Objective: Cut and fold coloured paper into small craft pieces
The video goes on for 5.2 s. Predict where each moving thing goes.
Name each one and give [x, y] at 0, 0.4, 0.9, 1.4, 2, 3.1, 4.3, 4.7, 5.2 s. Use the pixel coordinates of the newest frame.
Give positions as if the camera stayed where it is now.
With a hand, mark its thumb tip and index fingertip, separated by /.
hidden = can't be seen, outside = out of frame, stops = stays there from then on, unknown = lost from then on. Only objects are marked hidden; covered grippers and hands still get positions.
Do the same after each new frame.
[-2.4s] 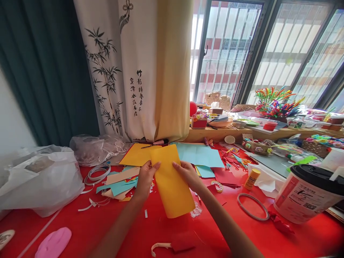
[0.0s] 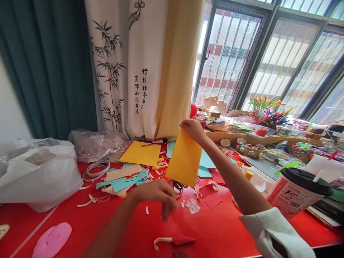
yellow paper sheet: [184, 158] [179, 160] [167, 163] [173, 159] [174, 165] [175, 167] [180, 170] [176, 167] [174, 163]
left hand: [177, 206]/[172, 213] [171, 167]/[170, 167] [165, 164]/[163, 167] [156, 169]/[168, 154] [168, 165]/[163, 157] [169, 167]/[168, 169] [167, 163]/[166, 161] [172, 171]/[172, 165] [170, 166]/[168, 158]
right hand: [182, 124]/[180, 127] [170, 128]/[170, 132] [178, 167]/[173, 162] [181, 162]/[174, 156] [179, 166]/[175, 163] [182, 164]/[179, 161] [187, 162]/[185, 166] [184, 168]/[179, 161] [188, 159]/[179, 159]

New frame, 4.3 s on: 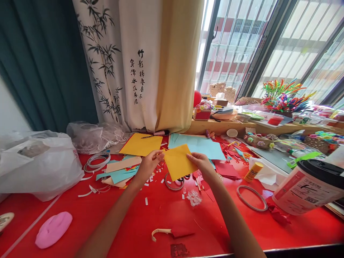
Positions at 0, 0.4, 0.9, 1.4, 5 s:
yellow paper sheet: [180, 162] [175, 159] [173, 155] [173, 161] [155, 152]
left hand: [165, 155]/[164, 153] [170, 163]/[171, 157] [168, 158]/[166, 149] [161, 158]/[164, 150] [152, 153]/[152, 152]
right hand: [186, 154]/[185, 158] [184, 160]/[179, 153] [188, 151]/[179, 150] [189, 149]/[177, 153] unknown

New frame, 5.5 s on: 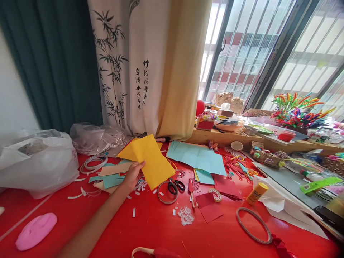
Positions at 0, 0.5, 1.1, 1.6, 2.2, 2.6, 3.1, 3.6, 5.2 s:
yellow paper sheet: [152, 161] [166, 172] [165, 182] [164, 175] [163, 174] [163, 179] [160, 191] [164, 189] [162, 173]
left hand: [148, 161]/[149, 160] [158, 170]/[163, 166] [152, 171]/[161, 165] [154, 166]/[158, 161] [158, 171]/[162, 163] [159, 173]/[164, 169] [159, 182]/[166, 175] [159, 176]/[165, 175] [155, 167]/[149, 171]

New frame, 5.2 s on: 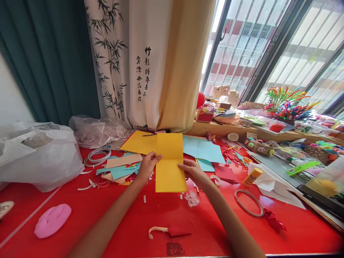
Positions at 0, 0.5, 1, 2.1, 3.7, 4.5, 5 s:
yellow paper sheet: [170, 162] [175, 166] [166, 153] [178, 164] [174, 154] [166, 153] [168, 163]
left hand: [163, 157]/[157, 161] [168, 161]/[169, 155] [161, 155]/[159, 149] [168, 169]/[171, 150] [166, 163]/[165, 150] [161, 155]/[163, 150] [162, 155]/[163, 153]
right hand: [180, 164]/[174, 162] [182, 161]/[177, 159] [183, 160]/[177, 156] [183, 160]/[180, 157] [183, 158]/[172, 161] [176, 172]/[170, 170] unknown

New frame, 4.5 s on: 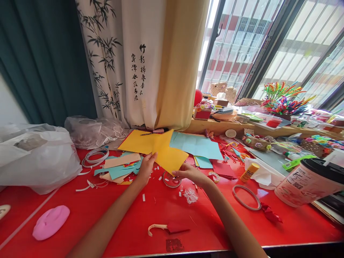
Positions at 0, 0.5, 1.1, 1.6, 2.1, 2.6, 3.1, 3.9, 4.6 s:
yellow paper sheet: [164, 151] [166, 161] [172, 158] [173, 158] [173, 156] [181, 154] [173, 158] [168, 165] [171, 169]
left hand: [158, 153]/[161, 148] [160, 154]/[161, 152] [169, 159]/[161, 145] [151, 149]/[154, 144] [154, 152]/[154, 148] [158, 151]/[167, 151] [167, 159]/[164, 146] [164, 159]/[164, 155] [160, 161]/[164, 159]

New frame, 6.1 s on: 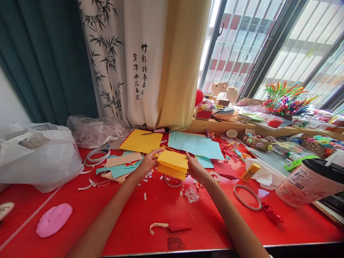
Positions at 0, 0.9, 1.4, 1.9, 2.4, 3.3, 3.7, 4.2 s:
yellow paper sheet: [173, 163] [171, 168] [169, 152] [176, 153] [170, 159] [171, 153] [170, 158] [174, 163]
left hand: [164, 158]/[165, 150] [172, 160]/[166, 147] [151, 143]/[152, 141] [172, 148]/[172, 144] [161, 153]/[164, 151] [161, 151]/[162, 152] [163, 155]/[164, 153] [168, 166]/[170, 162]

